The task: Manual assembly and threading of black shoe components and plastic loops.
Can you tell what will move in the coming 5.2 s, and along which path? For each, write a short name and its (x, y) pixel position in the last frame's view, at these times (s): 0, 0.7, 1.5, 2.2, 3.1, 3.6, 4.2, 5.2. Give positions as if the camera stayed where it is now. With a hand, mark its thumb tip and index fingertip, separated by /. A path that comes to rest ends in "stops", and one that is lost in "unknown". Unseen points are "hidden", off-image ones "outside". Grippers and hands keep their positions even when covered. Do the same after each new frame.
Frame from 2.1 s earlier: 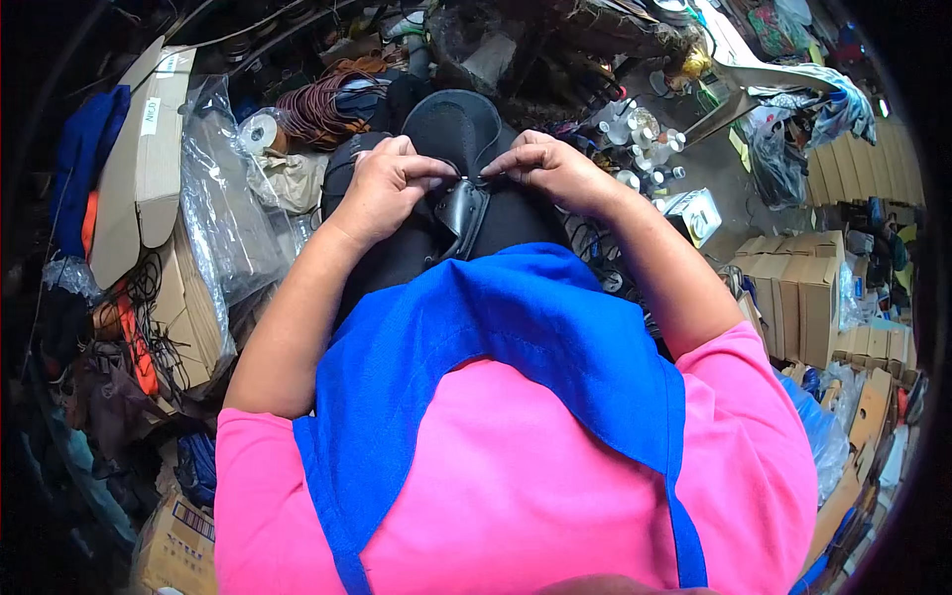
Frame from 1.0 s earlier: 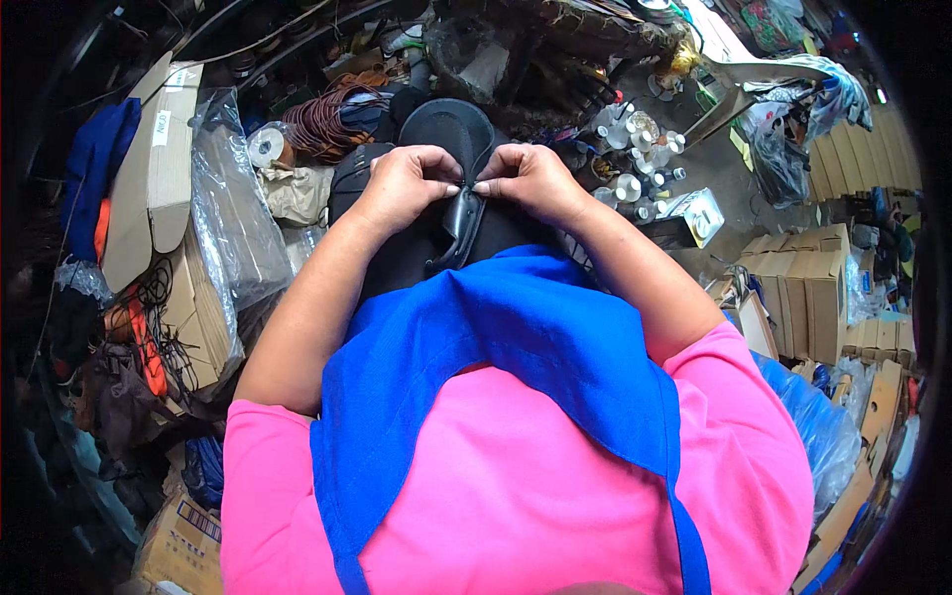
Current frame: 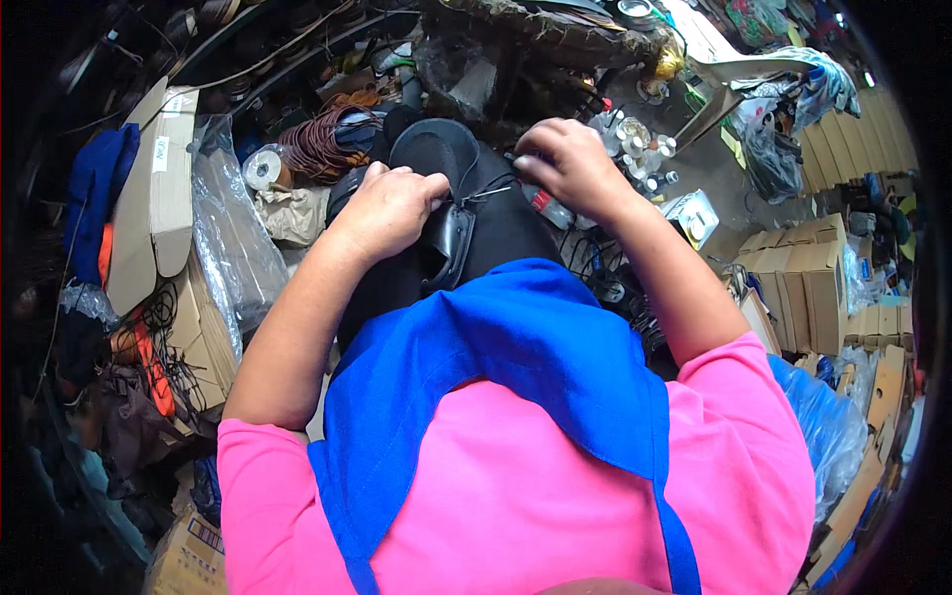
black thread with needles: (485, 189) (453, 196) (453, 202) (453, 199) (470, 200) stops
left hand: (428, 205)/(434, 198) (238, 179)/(247, 179) (53, 304)/(46, 300) (352, 220)/(345, 226) (452, 199)/(454, 184) (429, 207)/(457, 185) (427, 180)/(429, 128) (331, 189)/(327, 184)
right hand: (529, 153)/(530, 142) (561, 101)/(547, 109) (721, 254)/(721, 240) (502, 193)/(513, 193) (483, 204)/(482, 191) (483, 206)/(477, 206) (468, 190)/(479, 182) (536, 123)/(535, 146)

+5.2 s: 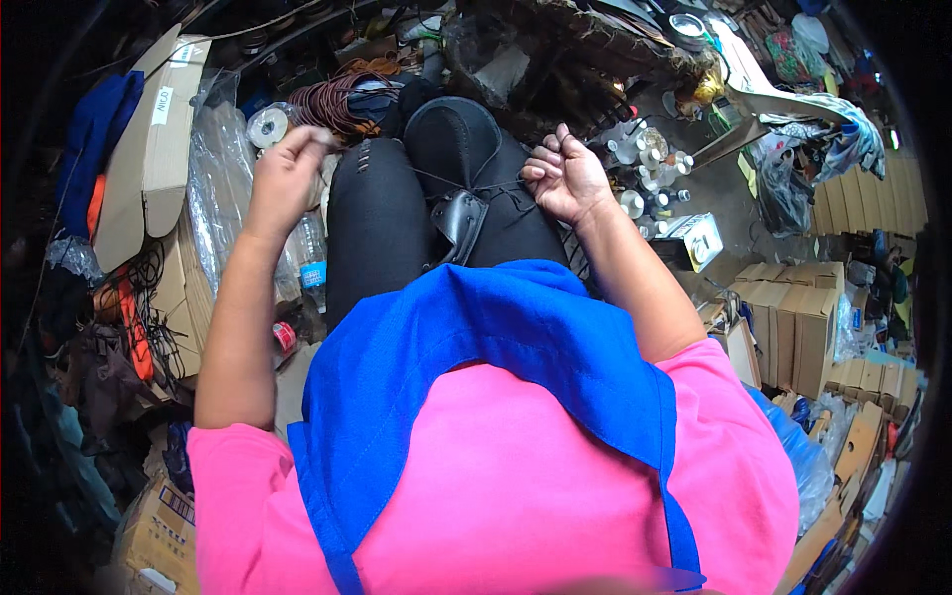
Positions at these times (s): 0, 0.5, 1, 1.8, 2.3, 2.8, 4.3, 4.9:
black thread with needles: (479, 186) (475, 193) (492, 195) (504, 201) (495, 188) (490, 186) (479, 187) (480, 187)
left hand: (338, 158)/(334, 153) (295, 170)/(305, 181) (469, 254)/(457, 199) (486, 170)/(489, 142) (456, 183)/(487, 152) (460, 180)/(488, 150) (432, 190)/(451, 177) (452, 185)/(464, 175)
right hand: (562, 121)/(558, 145) (583, 154)/(570, 178) (484, 165)/(492, 121) (525, 222)/(541, 211) (532, 196)/(515, 183) (524, 191)/(509, 179) (516, 184)/(493, 179) (510, 195)/(488, 182)

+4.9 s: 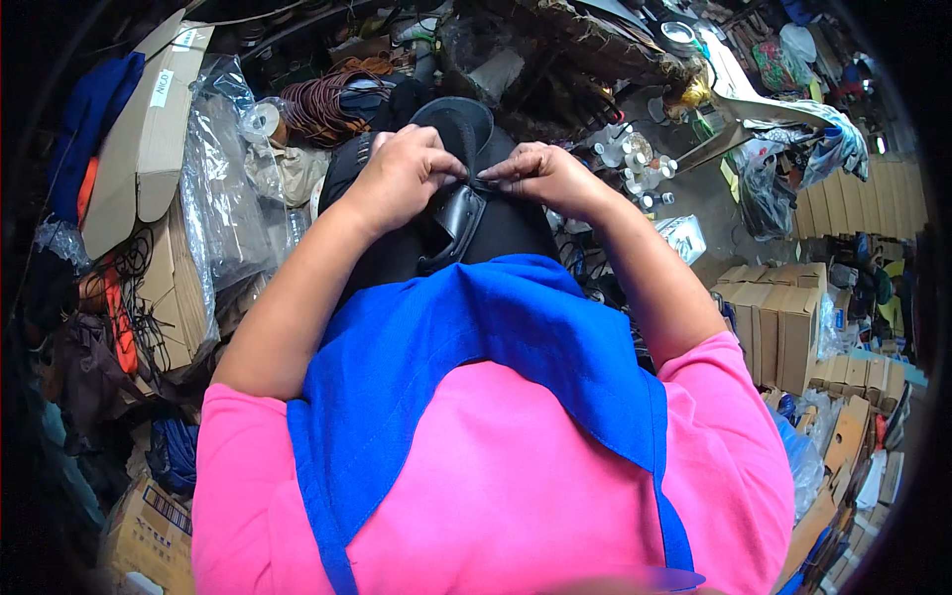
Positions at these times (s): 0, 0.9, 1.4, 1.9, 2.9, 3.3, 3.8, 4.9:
black thread with needles: (474, 181) (475, 176) (495, 183) (486, 177) (471, 183) (453, 160) (457, 176) (480, 177)
left hand: (447, 179)/(459, 169) (432, 185)/(426, 177) (454, 177)/(446, 169) (464, 171)/(453, 168) (346, 205)/(346, 199) unknown
right hand: (504, 191)/(483, 178) (505, 177)/(511, 173) (541, 202)/(542, 205) (521, 172)/(517, 160) (517, 193)/(513, 183) (717, 284)/(721, 274) (495, 191)/(510, 186) (500, 181)/(493, 170)

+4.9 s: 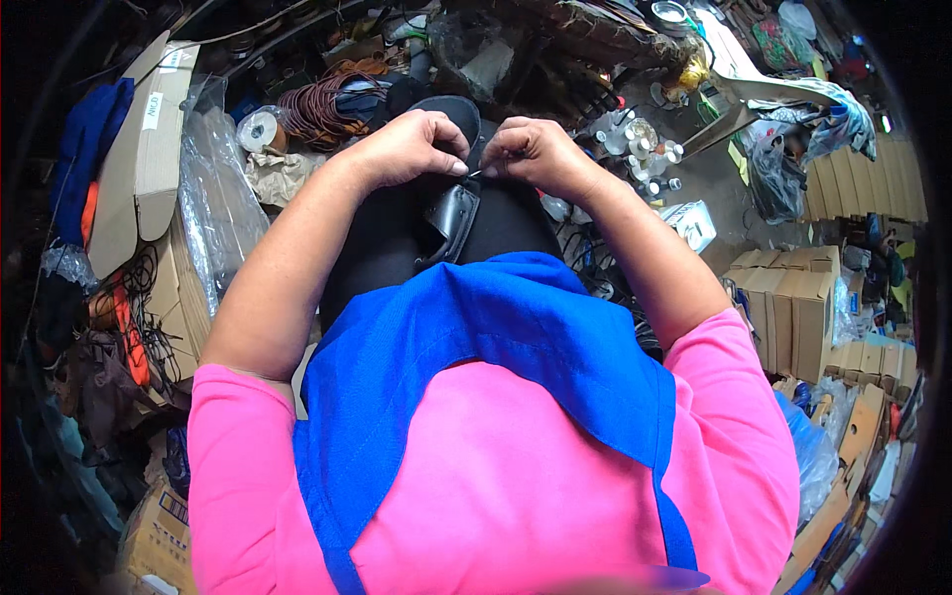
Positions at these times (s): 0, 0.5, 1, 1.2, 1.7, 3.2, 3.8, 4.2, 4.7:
black thread with needles: (474, 174) (470, 179) (462, 162) (456, 167) (461, 182) (480, 183) (480, 194) (499, 201) (487, 191)
left hand: (459, 176)/(459, 161) (452, 180)/(469, 167) (440, 165)/(455, 151) (444, 167)/(455, 148) (418, 193)/(420, 173) (463, 251)/(453, 199) (467, 166)/(470, 135) (480, 169)/(480, 140) (449, 182)/(478, 153)
right hand: (494, 177)/(486, 166) (496, 190)/(481, 180) (480, 176)/(479, 174) (474, 181)/(471, 171) (487, 188)/(501, 173) (463, 155)/(482, 137) (479, 178)/(508, 157) (516, 216)/(537, 212) (514, 194)/(501, 179)

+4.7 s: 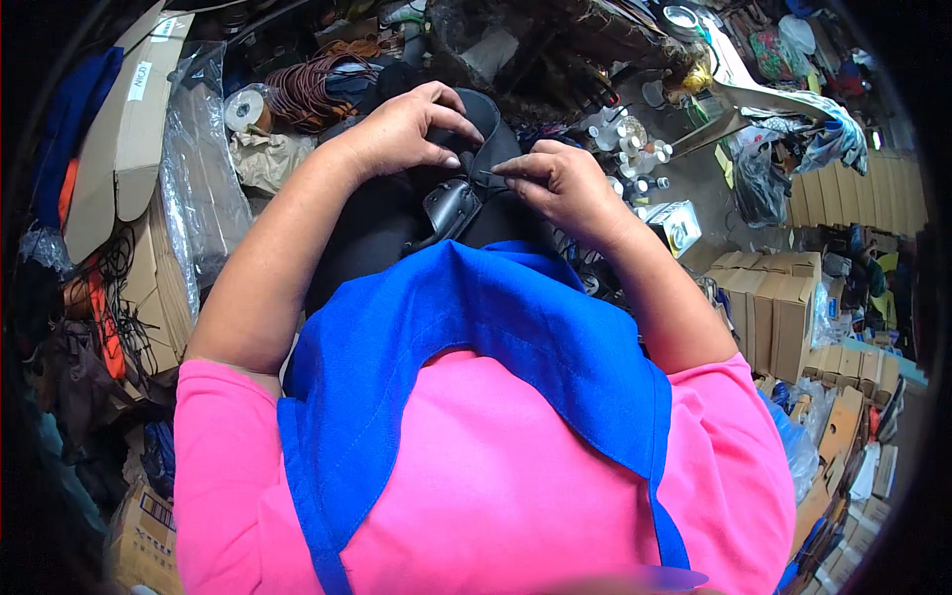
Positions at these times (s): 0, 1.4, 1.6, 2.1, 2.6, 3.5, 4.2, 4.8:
black thread with needles: (486, 178) (479, 176) (482, 177) (473, 175) (462, 171) (468, 174) (474, 174) (466, 172)
left hand: (446, 168)/(478, 139) (452, 167)/(477, 140) (452, 167)/(477, 140) (381, 176)/(389, 139) (379, 184)/(404, 159) (425, 175)/(446, 165) (439, 171)/(458, 158) (454, 172)/(454, 163)
right hand: (514, 184)/(501, 168) (508, 185)/(497, 178) (510, 187)/(496, 170) (502, 185)/(489, 171) (505, 210)/(482, 179) (501, 176)/(481, 168) (497, 179)/(481, 168) (475, 177)/(477, 170)

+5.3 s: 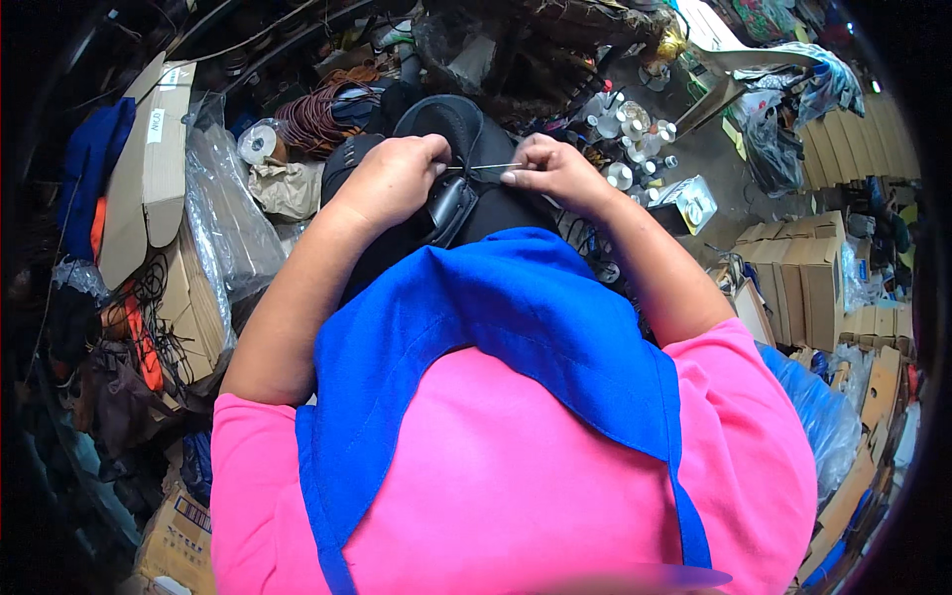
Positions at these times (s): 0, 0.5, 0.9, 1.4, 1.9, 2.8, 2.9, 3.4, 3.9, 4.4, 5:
black thread with needles: (479, 170) (474, 172) (463, 170) (454, 173) (466, 161) (473, 162) (475, 156) (474, 170) (467, 172) (463, 161) (462, 177)
left hand: (440, 169)/(441, 158) (434, 172)/(435, 167) (339, 192)/(340, 188) (291, 163)/(308, 179) unknown
right hand: (508, 180)/(515, 179) (508, 163)/(505, 154) (549, 163)/(533, 154) (559, 97)/(541, 115) (722, 224)/(724, 211) (518, 143)/(504, 132) (500, 151)/(492, 144) (488, 167)/(484, 157) (493, 180)/(481, 172) (487, 169)/(479, 167) (492, 181)/(495, 161)

